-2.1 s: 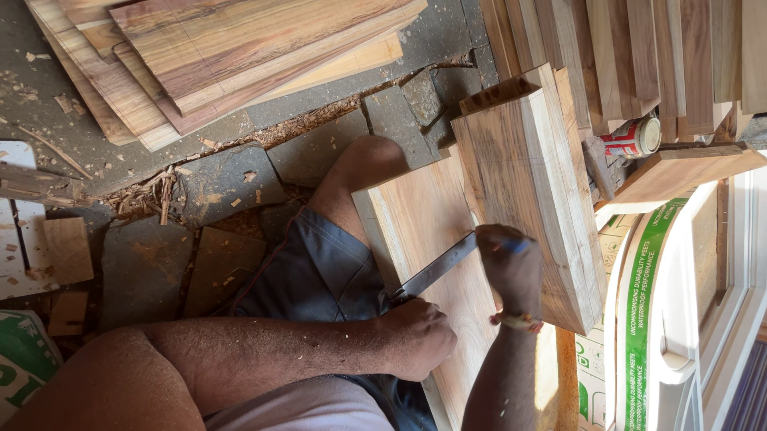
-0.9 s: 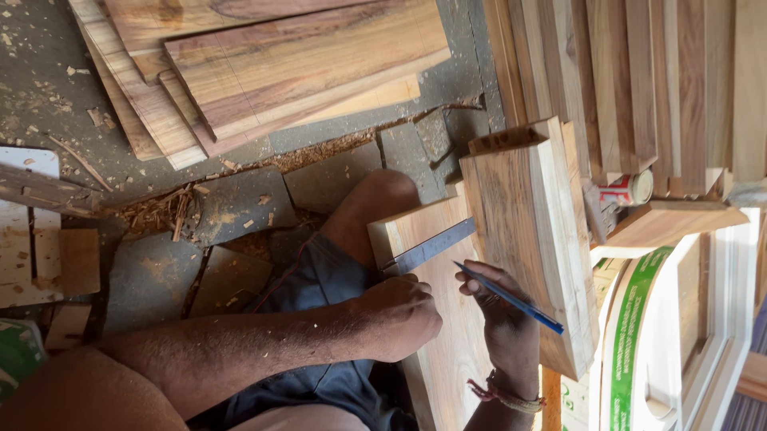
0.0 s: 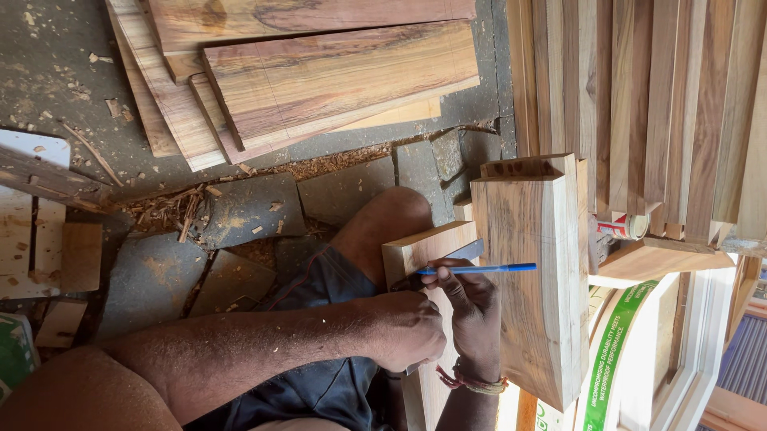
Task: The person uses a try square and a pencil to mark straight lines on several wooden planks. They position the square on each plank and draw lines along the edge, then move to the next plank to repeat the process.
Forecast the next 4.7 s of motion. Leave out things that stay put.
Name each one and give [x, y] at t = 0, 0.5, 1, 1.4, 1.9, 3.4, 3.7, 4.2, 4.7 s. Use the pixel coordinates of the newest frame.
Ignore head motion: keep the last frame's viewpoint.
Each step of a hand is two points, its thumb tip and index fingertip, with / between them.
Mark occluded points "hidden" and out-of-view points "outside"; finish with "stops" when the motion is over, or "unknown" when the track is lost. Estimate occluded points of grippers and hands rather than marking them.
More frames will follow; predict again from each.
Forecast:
wide wooden plank with knots: [441, 363] [433, 370] [433, 373] [434, 376] [451, 360] [437, 331] [432, 343] [396, 320] [396, 320]
metal try square: [449, 257] [449, 260] [462, 255] [460, 257] [426, 274] [427, 292] [424, 295] outside outside
blue pen: [477, 269] [474, 272] [473, 262] [474, 274] [510, 245] [502, 280] [496, 282] outside outside
left hand: [407, 357]/[409, 354] [408, 349]/[405, 346] [409, 347]/[408, 345] [410, 344]/[409, 342] [407, 347]/[407, 341] [409, 362]/[414, 375] [399, 365]/[414, 385] outside [423, 413]/[393, 430]
right hand: [441, 271]/[434, 264] [436, 277]/[429, 270] [430, 272]/[427, 264] [431, 278]/[429, 268] [481, 250]/[473, 244] [461, 262]/[456, 253] [466, 271]/[465, 260] outside outside

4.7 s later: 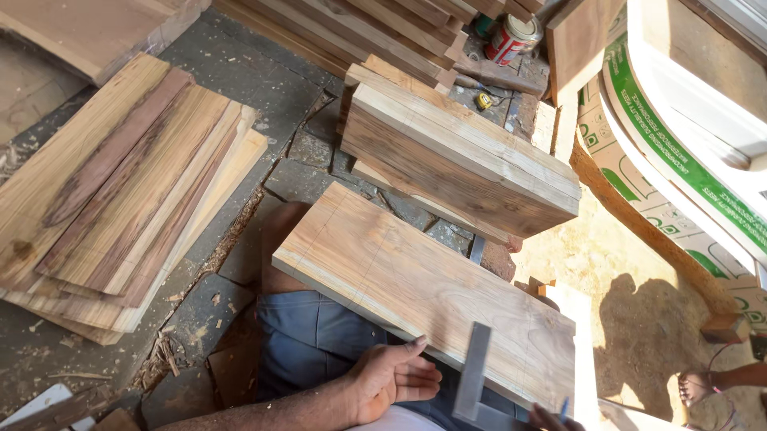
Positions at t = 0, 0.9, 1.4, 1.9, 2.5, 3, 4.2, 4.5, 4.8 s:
wide wooden plank with knots: [425, 293] [342, 114] [360, 230] [376, 297] [384, 313] [408, 306] [433, 304] [434, 303] [450, 303]
metal try square: [472, 377] [646, 414] outside outside [569, 359] [586, 359] [508, 358] [529, 366] [539, 362]
blue pen: [563, 411] outside outside outside [571, 416] [576, 412] [609, 428] outside outside
left hand: [421, 337]/[432, 367] [376, 164]/[352, 119] [479, 271]/[514, 249] [469, 369]/[497, 352] [269, 182]/[212, 188] [313, 205]/[271, 196] [470, 416]/[483, 401] [497, 418]/[508, 412] [506, 417]/[519, 406]
right hand: [517, 404]/[523, 385] outside outside outside [556, 384]/[547, 379] [562, 382]/[555, 374] [597, 389]/[602, 376] [587, 407]/[574, 386] [567, 413]/[555, 404]

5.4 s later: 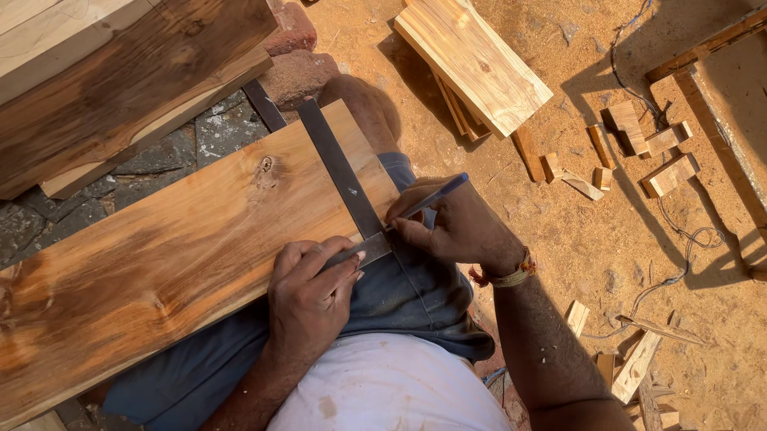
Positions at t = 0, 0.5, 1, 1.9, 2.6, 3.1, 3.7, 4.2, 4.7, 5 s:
wide wooden plank with knots: [192, 245] [182, 250] [185, 267] [176, 278] [192, 255] [196, 251] [189, 253] stops
metal try square: [349, 186] [354, 182] [352, 193] [343, 202] [281, 224] [286, 219] stops
blue pen: [428, 200] [400, 167] [362, 101] [391, 109] [434, 144] [423, 176] [367, 218] [362, 221] [357, 222] [354, 216]
left hand: [362, 274]/[361, 257] [366, 275]/[366, 255] [364, 281]/[365, 259] [356, 284]/[358, 266] [293, 307]/[289, 292] [298, 307]/[292, 291] stops
right hand: [400, 228]/[394, 218] [390, 205]/[388, 197] [333, 119]/[331, 113] [358, 127]/[359, 131] [396, 149]/[397, 146] [381, 190]/[378, 189] [332, 249]/[338, 246] [329, 253]/[333, 248] stops

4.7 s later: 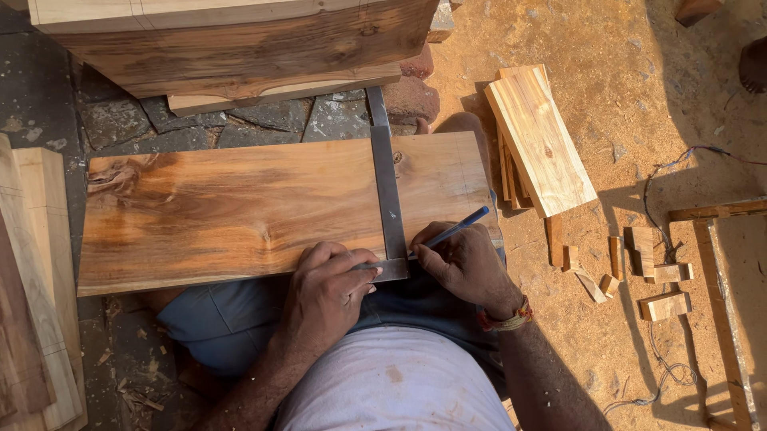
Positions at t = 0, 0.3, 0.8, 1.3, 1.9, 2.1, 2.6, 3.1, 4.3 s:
wide wooden plank with knots: [288, 211] [287, 210] [281, 211] [284, 211] [275, 212] [274, 212] [275, 211] [272, 208] [257, 252]
metal try square: [389, 206] [390, 207] [388, 206] [389, 206] [387, 207] [387, 208] [387, 205] [386, 210] [226, 256]
blue pen: [452, 230] [448, 224] [440, 210] [404, 86] [429, 127] [432, 132] [436, 197] [479, 280] [377, 261]
left hand: [377, 288]/[379, 273] [374, 287]/[378, 273] [374, 282]/[377, 272] [372, 284]/[377, 273] [368, 284]/[376, 275] [367, 286]/[375, 275] [369, 283]/[377, 273] [368, 278]/[377, 268] [304, 325]/[293, 334]
right hand: [420, 248]/[416, 250] [418, 247]/[414, 248] [414, 238]/[410, 237] [391, 130]/[395, 132] [398, 132]/[396, 126] [401, 140]/[400, 135] [406, 191]/[397, 180] [434, 272]/[421, 253] [364, 295]/[360, 272]

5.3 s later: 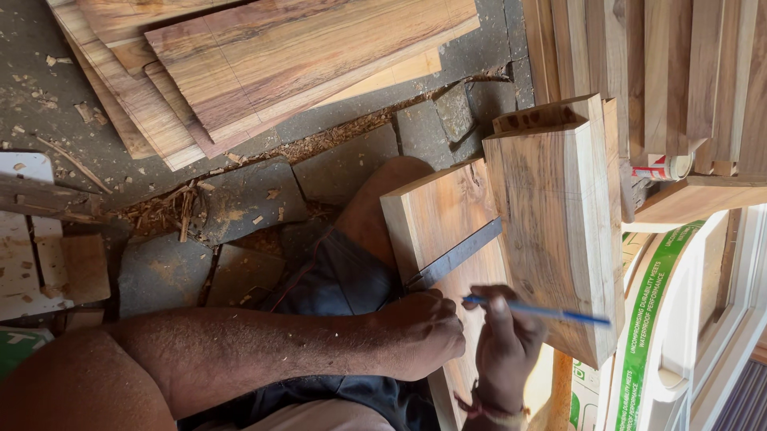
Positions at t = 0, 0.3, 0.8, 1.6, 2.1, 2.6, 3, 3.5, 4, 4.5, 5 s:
wide wooden plank with knots: [467, 287] [463, 295] [462, 295] [468, 293] [471, 295] [467, 300] [463, 301] [449, 294] [449, 294] [449, 294] [440, 304]
metal try square: [447, 261] [462, 246] [464, 243] [440, 259] [439, 262] [437, 262] [443, 265] [448, 318] [455, 383] outside outside
blue pen: [537, 310] [494, 261] [487, 260] [536, 216] [513, 244] [533, 227] [552, 273] [517, 378] [445, 389] [456, 421] outside
left hand: [444, 356]/[433, 347] [440, 350]/[428, 346] [433, 342]/[424, 337] [429, 346]/[428, 338] [438, 347]/[439, 336] [438, 341]/[429, 334] [421, 346]/[421, 342] [497, 426]/[512, 414] [493, 370]/[490, 359] [468, 130]/[445, 110] [465, 151]/[450, 121]
right hand: [500, 299]/[482, 295] [451, 262]/[443, 259] [440, 261]/[434, 257] [499, 223]/[492, 217] [474, 238]/[474, 237] [495, 227]/[487, 226] [521, 243]/[511, 236] [499, 340]/[511, 325] [494, 401]/[503, 394] outside/[479, 427] outside

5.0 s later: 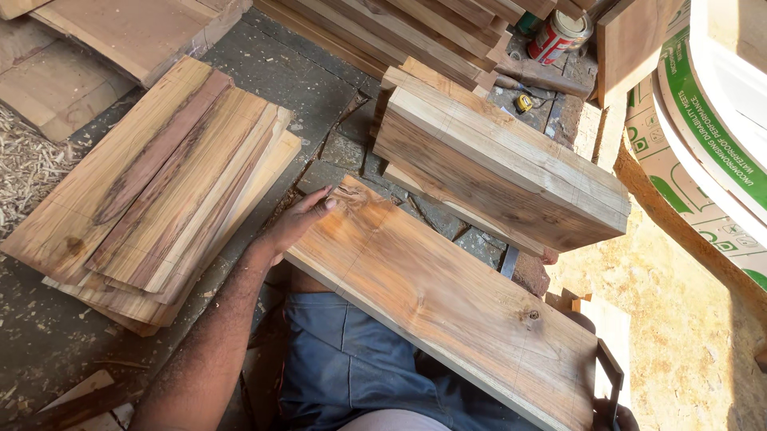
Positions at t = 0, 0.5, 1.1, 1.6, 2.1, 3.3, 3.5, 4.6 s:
wide wooden plank with knots: [441, 299] [457, 288] [466, 299] [477, 298] [499, 310] [486, 344] [487, 334] [464, 305]
metal try square: [614, 374] [580, 348] [467, 347] [231, 189] hidden [382, 261] [380, 274] [279, 263]
blue pen: [573, 402] outside outside [447, 355] [474, 336] [524, 313] [542, 346] [535, 370]
left hand: [331, 205]/[327, 189] [383, 241]/[377, 192] [415, 325]/[428, 311] [287, 214]/[290, 192] [274, 206]/[274, 190] [362, 234]/[362, 225] [367, 233]/[367, 220] [343, 219]/[345, 201]
right hand: [589, 391]/[594, 379] [598, 404]/[606, 384] [530, 394]/[566, 378] [446, 357]/[444, 311] [468, 334]/[474, 291] [503, 283]/[499, 276] [522, 318]/[506, 307] [496, 352]/[493, 344]

